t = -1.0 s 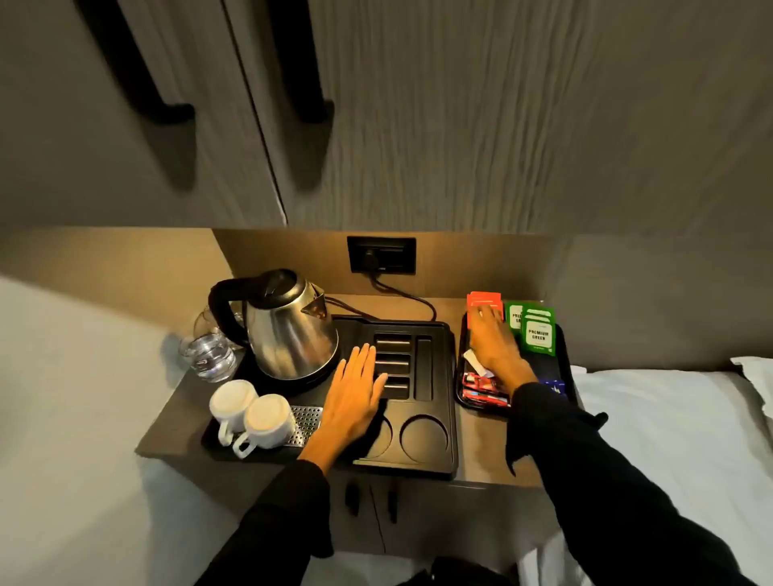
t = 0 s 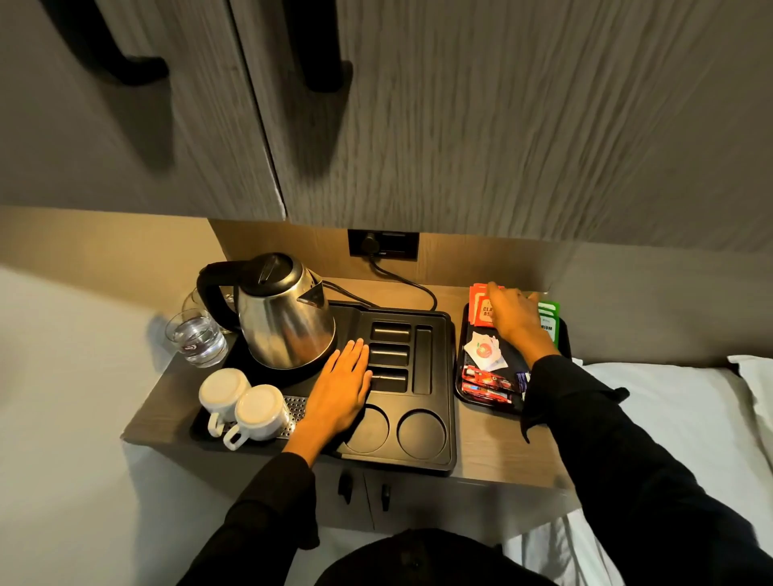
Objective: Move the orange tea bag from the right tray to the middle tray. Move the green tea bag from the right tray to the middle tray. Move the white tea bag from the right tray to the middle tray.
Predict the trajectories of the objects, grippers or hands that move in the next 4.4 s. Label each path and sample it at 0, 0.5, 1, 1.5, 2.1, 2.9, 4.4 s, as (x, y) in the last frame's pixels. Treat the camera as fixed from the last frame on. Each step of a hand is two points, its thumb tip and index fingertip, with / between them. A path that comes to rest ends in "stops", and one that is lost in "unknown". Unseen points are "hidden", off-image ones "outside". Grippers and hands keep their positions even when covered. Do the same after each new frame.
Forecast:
orange tea bag: (484, 311) (429, 343) stops
green tea bag: (548, 327) (548, 327) (548, 327) (534, 325) (454, 360) (426, 373) (432, 373)
white tea bag: (484, 350) (484, 350) (484, 350) (484, 350) (484, 350) (484, 350) (387, 326)
right hand: (500, 320)/(496, 287) (435, 337)/(460, 315) (477, 337)/(490, 311) (537, 340)/(545, 310) (447, 365)/(464, 350) (432, 351)/(460, 341) (389, 327)/(390, 309)

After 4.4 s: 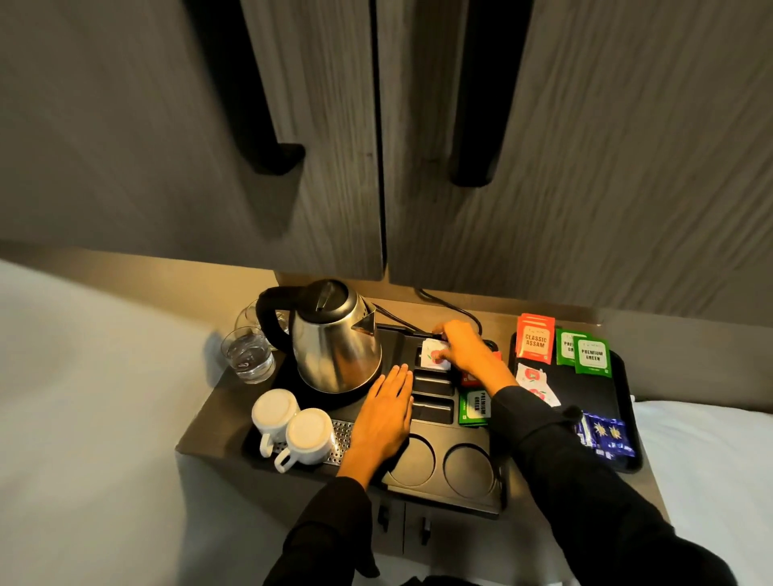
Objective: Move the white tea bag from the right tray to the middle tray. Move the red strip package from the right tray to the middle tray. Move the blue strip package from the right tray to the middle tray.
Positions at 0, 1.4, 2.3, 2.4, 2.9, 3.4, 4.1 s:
red strip package: hidden (461, 352) (429, 384) (429, 384) (429, 384) (429, 384) hidden
blue strip package: (592, 431) (592, 431) (588, 433) (587, 433) (585, 434) (557, 414) (415, 406)
left hand: (409, 396)/(408, 366) (412, 399)/(410, 369) (406, 404)/(401, 372) (404, 406)/(400, 374) (403, 408)/(398, 376) (395, 403)/(391, 370) (394, 413)/(394, 380)
right hand: (436, 354)/(436, 335) (465, 364)/(459, 349) (555, 399)/(552, 383) (585, 411)/(590, 390) (580, 425)/(581, 405) (556, 418)/(564, 398) (415, 405)/(411, 383)

